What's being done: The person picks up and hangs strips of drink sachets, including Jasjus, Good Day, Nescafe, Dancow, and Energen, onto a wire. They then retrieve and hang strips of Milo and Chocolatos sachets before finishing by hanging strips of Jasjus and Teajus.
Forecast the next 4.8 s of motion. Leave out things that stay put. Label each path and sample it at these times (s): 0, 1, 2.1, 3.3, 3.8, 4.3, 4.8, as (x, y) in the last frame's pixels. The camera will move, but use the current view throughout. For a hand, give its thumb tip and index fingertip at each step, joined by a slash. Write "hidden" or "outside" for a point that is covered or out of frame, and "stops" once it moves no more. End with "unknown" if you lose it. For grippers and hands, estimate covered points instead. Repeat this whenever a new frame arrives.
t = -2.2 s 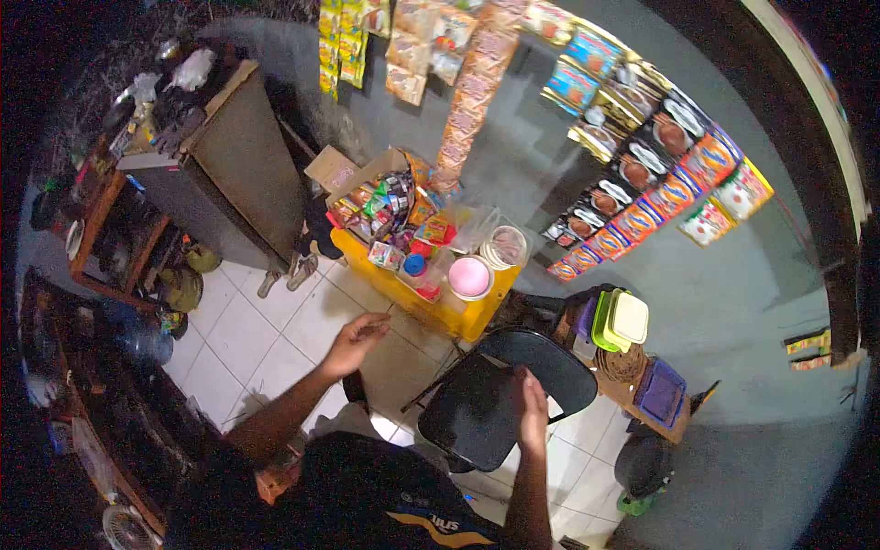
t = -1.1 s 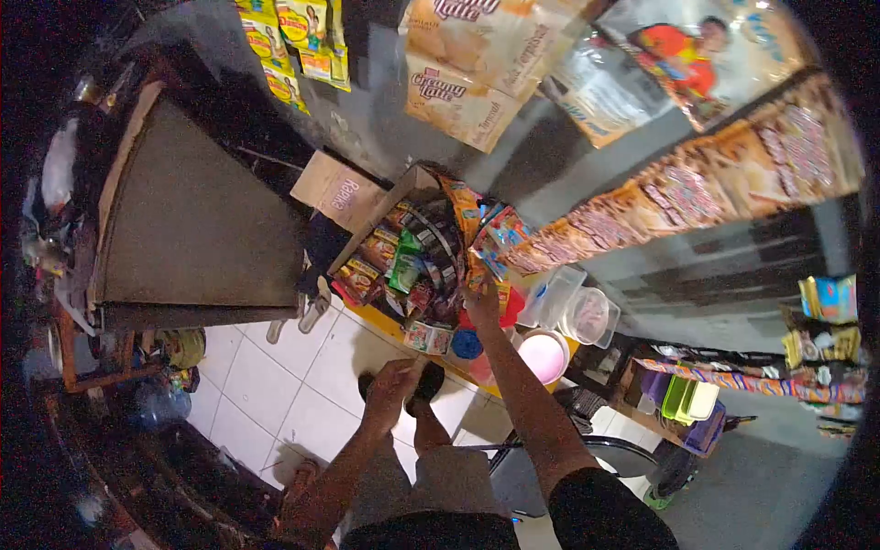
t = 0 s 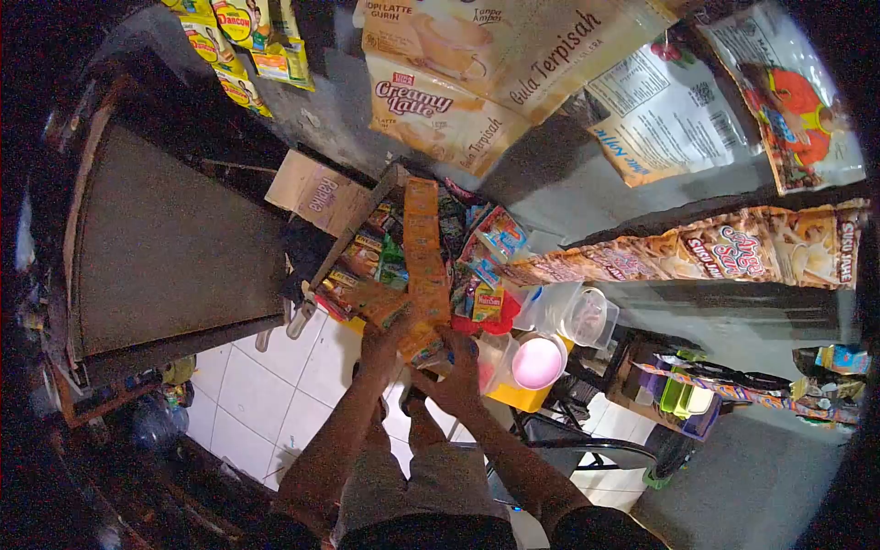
orange Jasjus sachet strip: (425, 275) (286, 365) outside outside outside outside outside
black Jasjus sachet strip: hidden (464, 302) outside outside outside outside (729, 546)
left hand: (404, 306)/(409, 296) (313, 385)/(315, 371) outside outside outside outside outside
right hand: (418, 361)/(447, 325) (443, 332)/(461, 295) outside outside outside outside (735, 547)/(744, 533)

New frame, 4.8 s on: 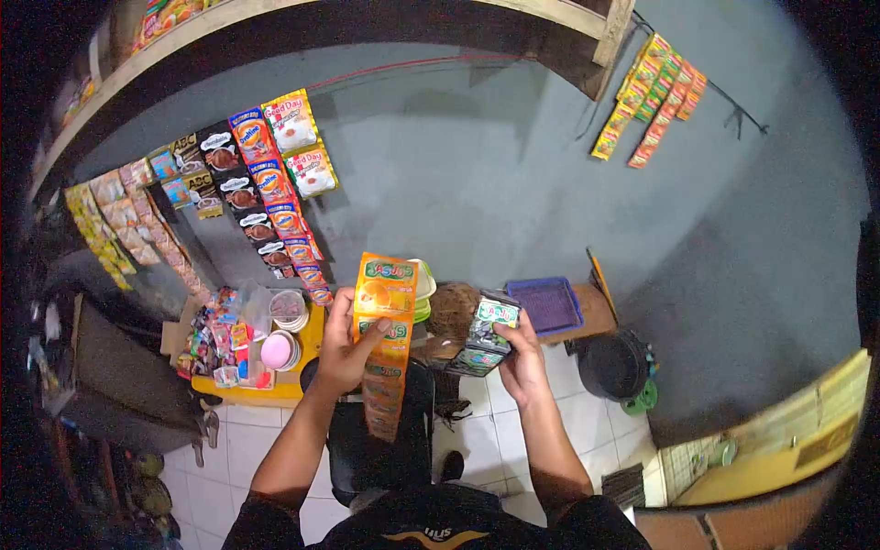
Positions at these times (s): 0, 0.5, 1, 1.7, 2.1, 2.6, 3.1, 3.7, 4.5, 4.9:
orange Jasjus sachet strip: (384, 334) (444, 277) (434, 261) (478, 114) (475, 94) (484, 93) (468, 81) (482, 85) (490, 78) (483, 72)
black Jasjus sachet strip: (487, 334) (488, 265) (474, 258) (496, 114) (496, 79) (498, 76) (484, 85) (498, 79) (506, 64) (501, 61)
left hand: (389, 320)/(374, 299) (441, 270)/(431, 246) (454, 205)/(446, 187) (465, 107)/(460, 95) (444, 81)/(444, 61) (447, 56)/(468, 51) (438, 22)/(436, 4) (436, 25)/(442, 7) (452, 44)/(448, 31) (447, 29)/(433, 12)
right hand: (502, 324)/(500, 300) (460, 289)/(476, 252) (463, 233)/(475, 217) (479, 113)/(482, 108) (479, 77)/(480, 74) (479, 79)/(480, 73) (463, 86)/(470, 77) (476, 82)/(484, 74) (485, 61)/(494, 54) (481, 67)/(491, 56)

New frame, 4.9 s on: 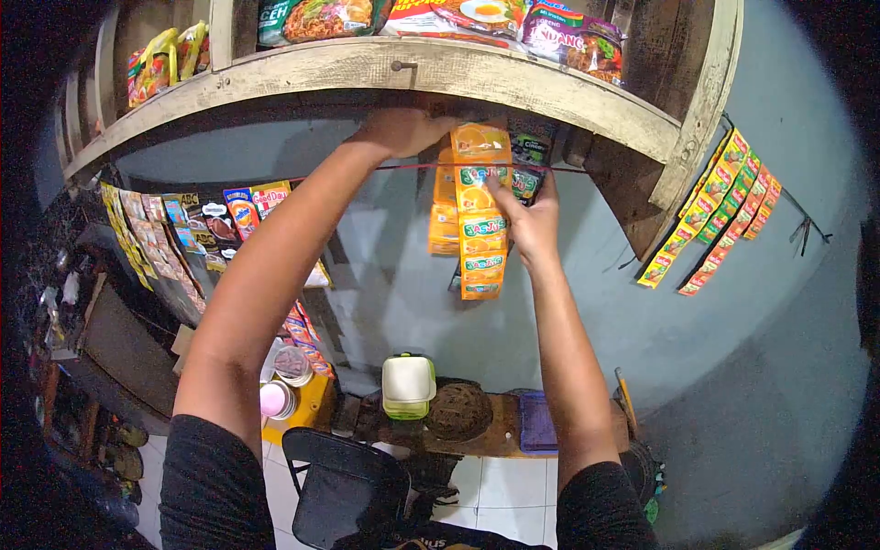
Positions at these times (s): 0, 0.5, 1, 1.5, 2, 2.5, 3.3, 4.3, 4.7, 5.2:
orange Jasjus sachet strip: (478, 206) (448, 233) (448, 233) (448, 233) (448, 233) (463, 223) (496, 236) (489, 241) stops
black Jasjus sachet strip: (527, 172) (516, 231) (515, 233) (526, 220) (518, 199) (532, 188) (542, 225) (546, 216) stops
left hand: (458, 119)/(448, 90) (505, 158)/(522, 126) (522, 141)/(554, 133) (523, 155)/(528, 132) (518, 124)/(520, 99) (461, 124)/(451, 106) (496, 149)/(486, 124) (238, 515)/(240, 498) (214, 514)/(213, 498) (120, 471)/(124, 464)
right hand: (497, 180)/(516, 161) (532, 169)/(536, 157) (542, 171)/(551, 155) (550, 183)/(567, 174) (533, 165)/(536, 145) (558, 158)/(562, 147) (544, 182)/(555, 156) (367, 508)/(370, 477) (309, 517)/(311, 497) (158, 465)/(162, 457)

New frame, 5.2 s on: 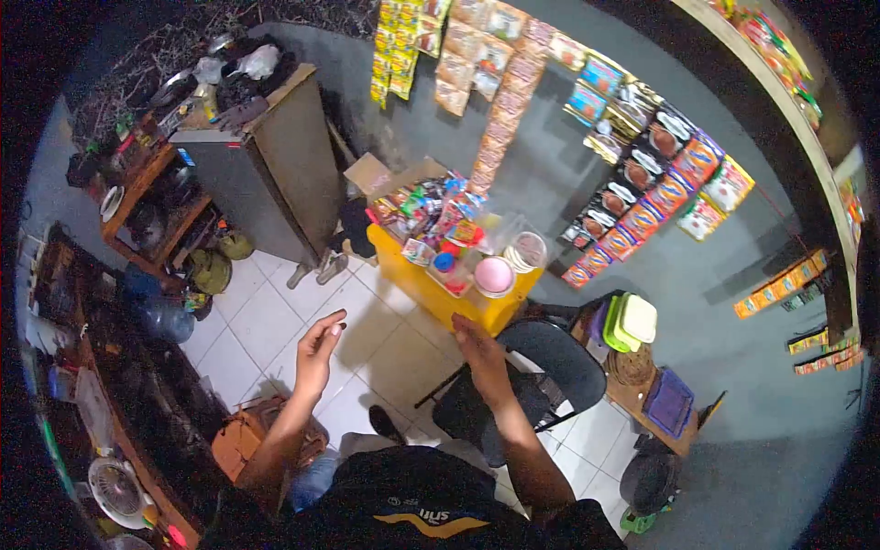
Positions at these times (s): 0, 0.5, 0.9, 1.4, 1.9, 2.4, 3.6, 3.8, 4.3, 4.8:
blue and red Good Day sachet strip: hidden (471, 206) (471, 206) (471, 206) (471, 206) (453, 204) (388, 167) (376, 164) (373, 148) (389, 118)
blue Nescafe sachet strip: hidden hidden hidden hidden (441, 129) (441, 129) (457, 164) (450, 163) (444, 120) (436, 100)
left hand: (338, 327)/(344, 315) (333, 281)/(339, 276) (361, 209)/(366, 210) (383, 196)/(385, 198) (397, 192)/(398, 195) (392, 192)/(392, 195) (375, 160)/(376, 163) (367, 159)/(366, 163) (361, 140)/(363, 144) (382, 105)/(390, 96)
right hand: (462, 335)/(457, 322) (439, 297)/(437, 290) (417, 233)/(419, 232) (410, 224)/(413, 222) (465, 214)/(462, 217) (442, 210)/(445, 209) (444, 187)/(455, 198) (444, 181)/(456, 191) (455, 155)/(460, 153) (478, 139)/(475, 143)

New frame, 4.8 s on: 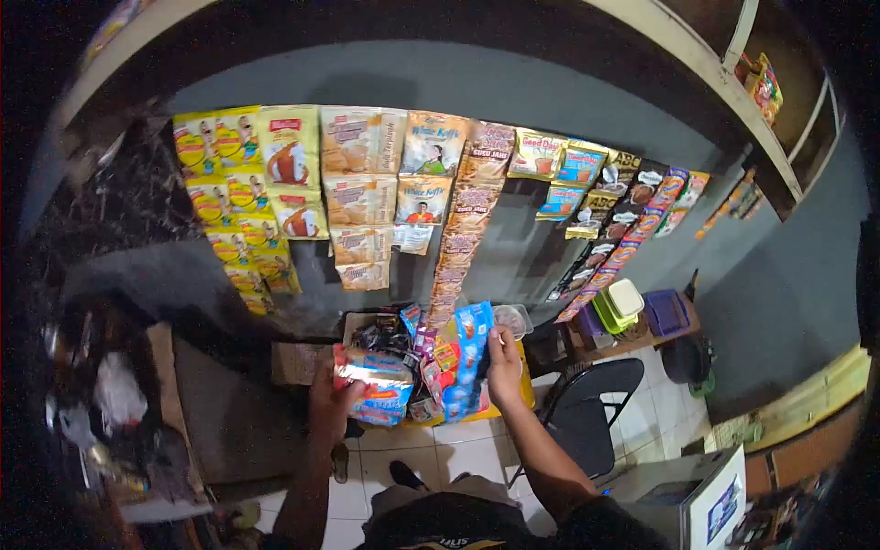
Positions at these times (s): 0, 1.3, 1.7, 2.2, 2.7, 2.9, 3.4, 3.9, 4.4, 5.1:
blue and red Good Day sachet strip: (374, 385) (293, 472) (310, 377) (446, 279) (461, 147) (438, 118) (443, 95) (417, 89) (413, 86) (404, 76)
blue Nescafe sachet strip: (467, 357) (436, 447) (470, 420) (532, 306) (512, 214) (498, 182) (477, 157) (511, 130) (511, 125) (489, 135)
left hand: (360, 383)/(349, 358) (260, 462)/(241, 431) (267, 399)/(245, 338) (415, 248)/(408, 203) (457, 89)/(441, 65) (437, 23)/(423, 10) (430, 17)/(382, 9) (399, 36)/(384, 21) (407, 50)/(415, 28) (392, 36)/(390, 31)
right hand: (493, 331)/(486, 333) (473, 367)/(452, 357) (500, 372)/(481, 355) (541, 285)/(513, 270) (539, 181)/(514, 177) (533, 139)/(503, 134) (490, 58)/(498, 47) (545, 32)/(540, 42) (491, 46)/(505, 30) (480, 27)/(488, 0)

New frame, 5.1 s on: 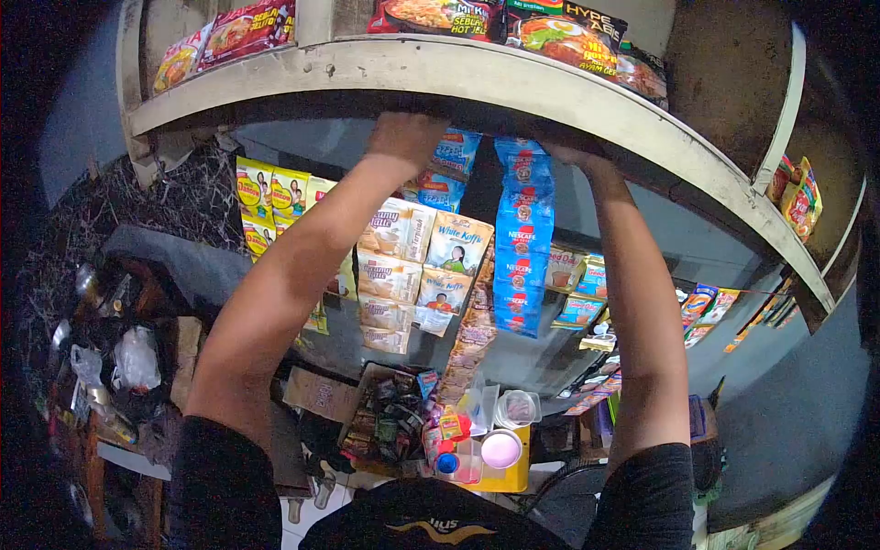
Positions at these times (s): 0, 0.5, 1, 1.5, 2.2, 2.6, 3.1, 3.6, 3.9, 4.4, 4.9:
blue and red Good Day sachet strip: (445, 168) (445, 171) (445, 170) (446, 176) (442, 191) (443, 173) (452, 170) (431, 175) (355, 156) (279, 140) (273, 136)
blue Nescafe sachet strip: (523, 234) (507, 233) (508, 217) (508, 227) (497, 231) (500, 221) (503, 182) (474, 184) (393, 164) (314, 150) (332, 146)
left hand: (433, 131)/(435, 123) (430, 135)/(439, 124) (429, 136)/(438, 123) (434, 145)/(442, 124) (493, 148)/(501, 135) (442, 157)/(457, 129) (438, 172)/(452, 125) (432, 182)/(438, 133) (342, 150)/(354, 117) (251, 148)/(260, 118) (262, 117)/(271, 99)
right hand: (520, 129)/(533, 97) (517, 170)/(525, 128) (521, 140)/(531, 109) (513, 168)/(523, 146) (521, 161)/(523, 158) (513, 160)/(512, 143) (519, 145)/(510, 111) (492, 183)/(491, 147) (415, 159)/(405, 126) (313, 144)/(311, 112) (341, 140)/(340, 112)

